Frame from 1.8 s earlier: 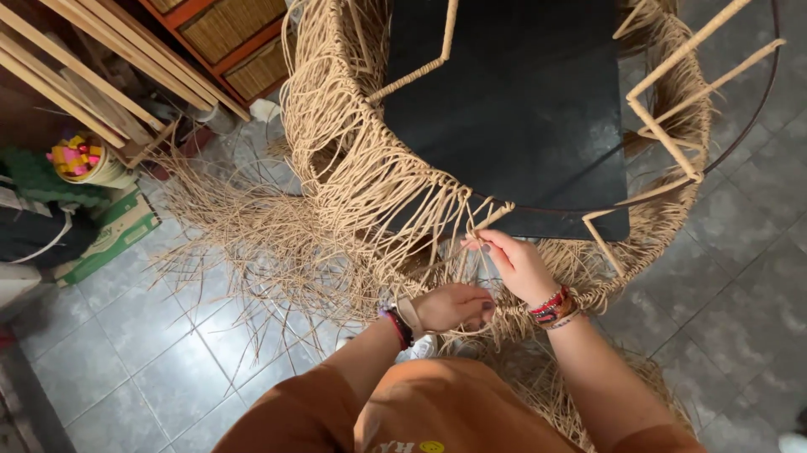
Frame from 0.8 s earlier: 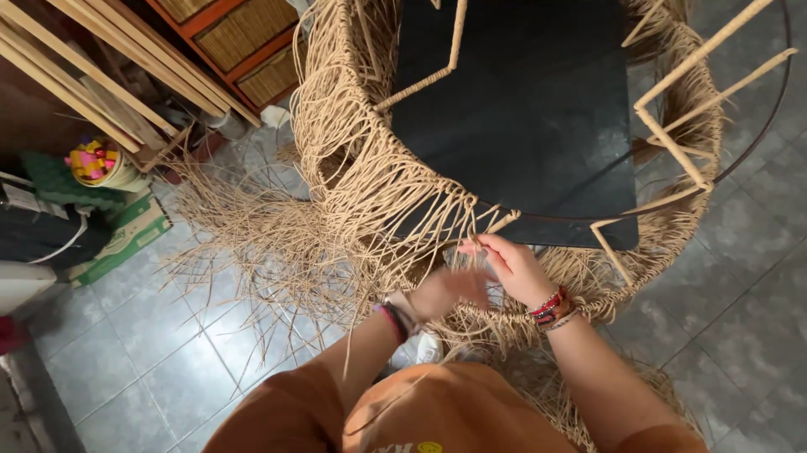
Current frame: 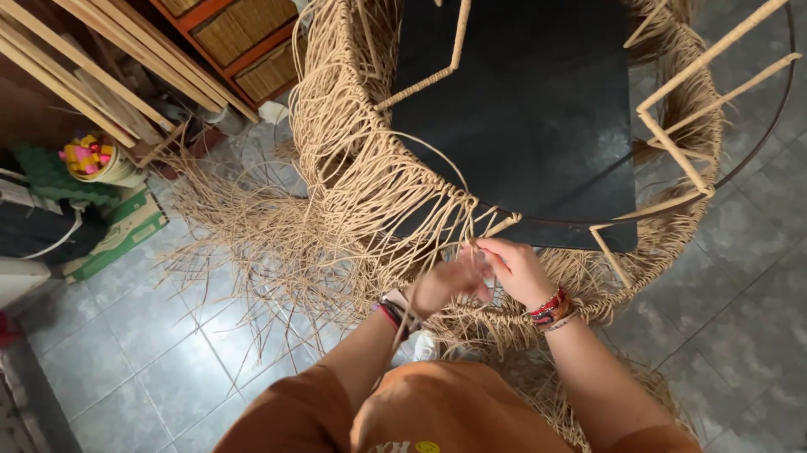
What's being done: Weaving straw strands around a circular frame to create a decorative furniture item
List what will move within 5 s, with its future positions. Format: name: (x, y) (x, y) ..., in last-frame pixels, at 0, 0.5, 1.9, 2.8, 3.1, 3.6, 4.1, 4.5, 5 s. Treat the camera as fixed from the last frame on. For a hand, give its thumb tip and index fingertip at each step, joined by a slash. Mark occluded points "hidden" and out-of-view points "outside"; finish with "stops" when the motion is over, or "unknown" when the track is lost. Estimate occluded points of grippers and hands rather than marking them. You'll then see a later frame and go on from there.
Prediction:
tan straw strand: (467, 239) (470, 232) (452, 245) (477, 206) (451, 285) (437, 240) (400, 251) hidden hidden
left hand: (481, 306)/(478, 318) (460, 321)/(455, 329) (470, 220)/(466, 220) (476, 144)/(473, 147) (456, 249)/(458, 240) (453, 268)/(453, 228) (369, 312)/(369, 291) (447, 422)/(467, 414) outside
right hand: (480, 253)/(467, 245) (477, 252)/(464, 244) (482, 253)/(471, 238) (482, 270)/(469, 269) (456, 291)/(448, 299) (477, 210)/(477, 203) (477, 285)/(475, 259) (448, 438)/(458, 408) outside

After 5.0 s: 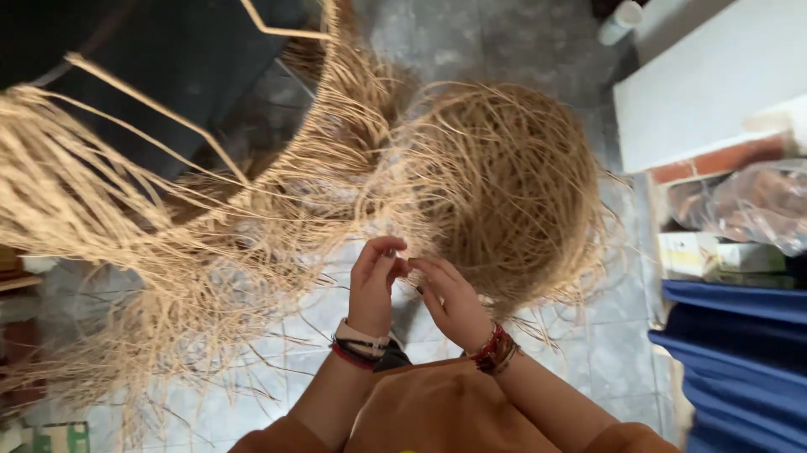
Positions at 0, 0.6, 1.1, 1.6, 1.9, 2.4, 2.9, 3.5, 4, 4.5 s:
tan straw strand: hidden hidden (538, 223) (616, 297) (617, 268) (606, 259) (631, 285) (625, 254) (652, 262) (644, 280)
left hand: (394, 254)/(401, 243) (505, 257)/(507, 247) (551, 277)/(571, 276) (558, 229)/(579, 232) (640, 323)/(643, 326) (610, 281)/(611, 284) (584, 231)/(604, 239) (641, 313)/(631, 310) (653, 283)/(658, 293) (614, 247)/(630, 262)
right hand: (424, 287)/(409, 262) (511, 236)/(506, 220) (531, 215)/(525, 215) (678, 307)/(660, 306) (619, 250)/(591, 253) (634, 262)/(615, 269) (665, 299)/(654, 314) (626, 224)/(605, 234) (660, 260)/(633, 267) (684, 285)/(662, 302)

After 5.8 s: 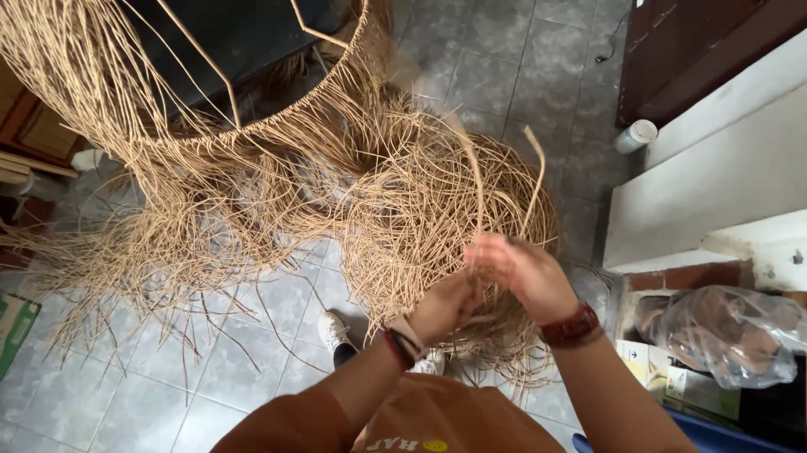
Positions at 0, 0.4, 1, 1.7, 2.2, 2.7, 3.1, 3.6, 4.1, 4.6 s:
tan straw strand: (479, 214) (462, 225) (457, 246) (451, 260) (459, 307) (377, 305) (253, 271) (163, 259) (162, 171) (146, 60)
left hand: (466, 277)/(479, 295) (465, 241)/(478, 230) (463, 261)/(495, 259) (454, 260)/(476, 277) (457, 333)/(448, 318) (314, 336)/(321, 308) (197, 321)/(178, 311) (145, 289)/(113, 241) (170, 199)/(142, 161) (151, 72)/(142, 57)
right hand: (507, 242)/(477, 242) (478, 269)/(474, 291) (459, 296)/(454, 323) (469, 302)/(462, 323) (485, 320)/(484, 321) (452, 309)/(445, 302) (332, 268)/(344, 275) (216, 243)/(227, 243) (169, 165)/(177, 168) (144, 46)/(152, 55)

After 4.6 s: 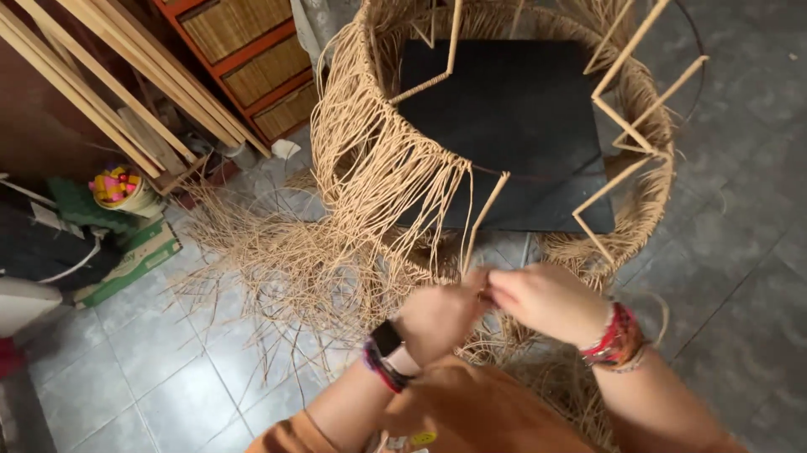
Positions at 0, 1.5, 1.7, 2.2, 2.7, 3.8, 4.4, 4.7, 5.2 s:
tan straw strand: (484, 289) (476, 112) (460, 165) (489, 197) (503, 189) (470, 207) stops
left hand: (480, 301)/(476, 273) (486, 206)/(490, 176) (484, 204)/(476, 178) (484, 239)/(486, 232) (493, 191)/(486, 182) (497, 270)/(495, 283) (485, 262)/(490, 272) (483, 256)/(489, 266) (466, 289)/(463, 293)
right hand: (499, 291)/(492, 288) (507, 139)/(499, 126) (487, 166)/(487, 168) (489, 215)/(478, 214) (510, 208)/(505, 205) (484, 203)/(480, 203) (484, 208)/(477, 201) stops

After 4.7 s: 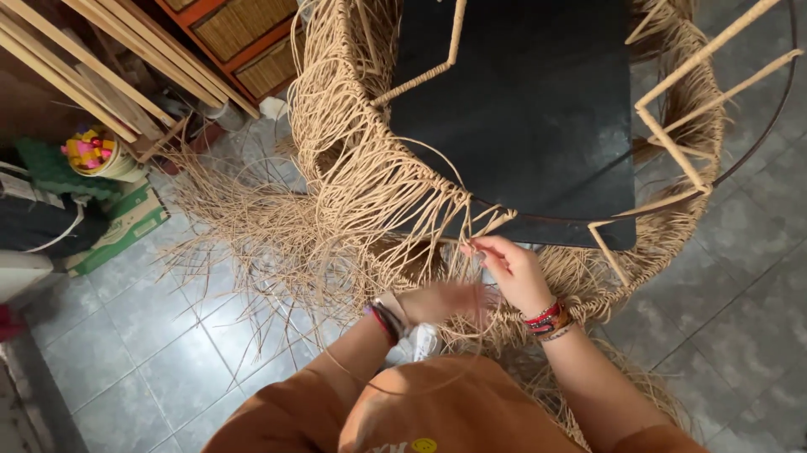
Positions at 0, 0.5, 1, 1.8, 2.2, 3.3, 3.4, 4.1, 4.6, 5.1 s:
tan straw strand: (467, 245) (466, 240) (467, 240) (462, 239) (449, 238) (472, 192) (471, 192) (465, 247) (468, 234) (405, 229)
left hand: (475, 311)/(481, 322) (456, 326)/(453, 328) (458, 319)/(452, 328) (449, 301)/(454, 305) (428, 315)/(421, 323) (463, 127)/(468, 129) (464, 123)/(466, 129) (455, 264)/(467, 280) (475, 252)/(485, 237) (328, 254)/(318, 233)
right hand: (485, 254)/(473, 242) (482, 250)/(469, 240) (487, 251)/(475, 241) (475, 247)/(465, 239) (474, 248)/(464, 240) (489, 263)/(475, 266) (487, 266)/(475, 269) (455, 306)/(452, 311) (479, 209)/(481, 201) (470, 217)/(477, 191)

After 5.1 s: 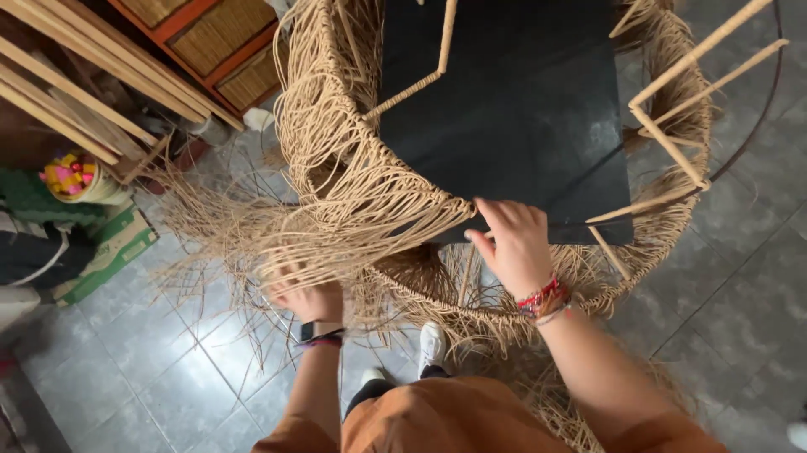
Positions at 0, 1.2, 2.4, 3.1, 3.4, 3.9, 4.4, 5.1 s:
left hand: (327, 273)/(316, 253) outside outside outside outside outside outside outside
right hand: (471, 230)/(476, 203) outside outside outside outside outside outside outside

